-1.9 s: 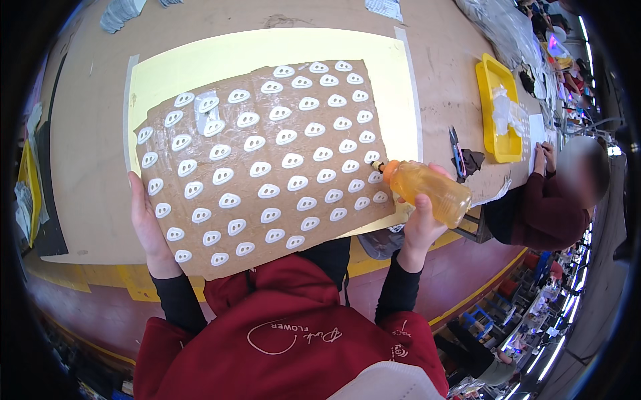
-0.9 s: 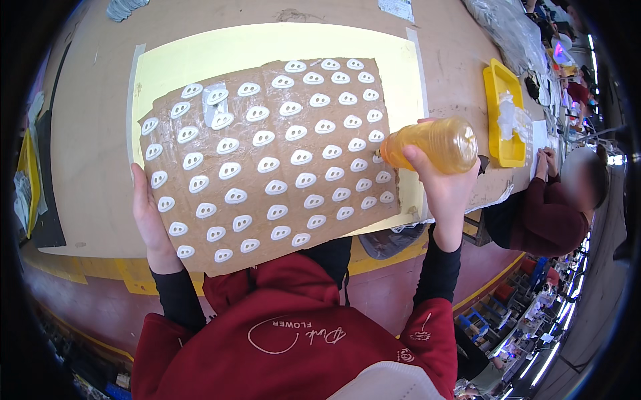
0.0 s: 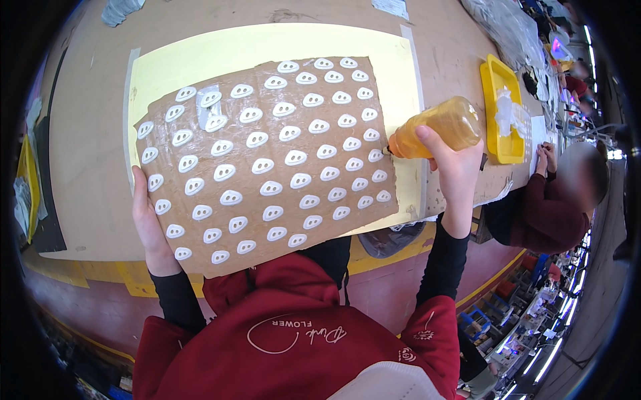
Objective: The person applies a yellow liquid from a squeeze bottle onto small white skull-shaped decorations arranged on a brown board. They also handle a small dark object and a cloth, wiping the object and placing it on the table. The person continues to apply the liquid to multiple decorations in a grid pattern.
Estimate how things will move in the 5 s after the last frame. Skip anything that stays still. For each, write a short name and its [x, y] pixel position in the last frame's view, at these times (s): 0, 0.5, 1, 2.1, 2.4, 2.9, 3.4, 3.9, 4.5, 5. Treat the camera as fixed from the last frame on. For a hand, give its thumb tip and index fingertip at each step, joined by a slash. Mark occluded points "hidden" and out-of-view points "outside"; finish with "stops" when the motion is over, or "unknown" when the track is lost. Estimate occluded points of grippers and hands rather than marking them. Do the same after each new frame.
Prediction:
squeeze bottle of yellow liquid with orange cap: [436, 129] [438, 152] [427, 170] [449, 130] [440, 124] [445, 143] [440, 161] [435, 160] [427, 163] [418, 156]
right hand: [417, 129]/[425, 122] [422, 151]/[435, 136] [402, 171]/[427, 146] [461, 126]/[447, 121] [451, 117]/[440, 113] [447, 148]/[454, 125] [437, 174]/[448, 137] [433, 172]/[444, 135] [407, 178]/[437, 137] [389, 168]/[420, 125]

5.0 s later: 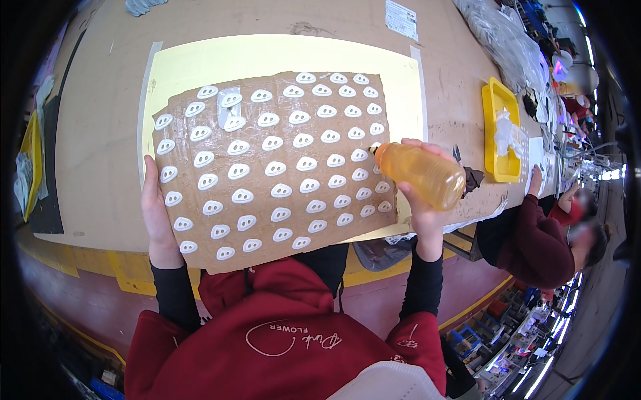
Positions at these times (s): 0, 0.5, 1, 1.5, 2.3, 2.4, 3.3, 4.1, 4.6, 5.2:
squeeze bottle of yellow liquid with orange cap: [421, 173] [426, 128] [427, 117] [432, 122] [438, 150] [433, 154] [441, 141] [425, 147] [422, 120] [428, 103]
right hand: [393, 183]/[424, 145] [410, 135]/[422, 118] [412, 121]/[420, 106] [421, 126]/[430, 111] [423, 154]/[445, 133] [420, 159]/[444, 135] [442, 141]/[449, 127] [405, 152]/[434, 126] [403, 125]/[416, 109] [415, 107]/[421, 98]

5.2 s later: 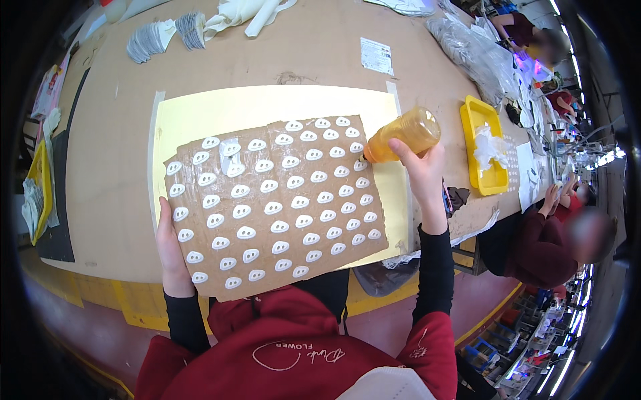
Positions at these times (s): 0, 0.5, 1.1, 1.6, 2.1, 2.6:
squeeze bottle of yellow liquid with orange cap: [403, 136] [412, 144] [426, 151] [413, 149] [410, 149] [399, 148]
right hand: [390, 142]/[397, 131] [401, 149]/[407, 138] [440, 149]/[426, 135] [417, 147]/[415, 141] [409, 148]/[413, 140] [390, 151]/[403, 130]

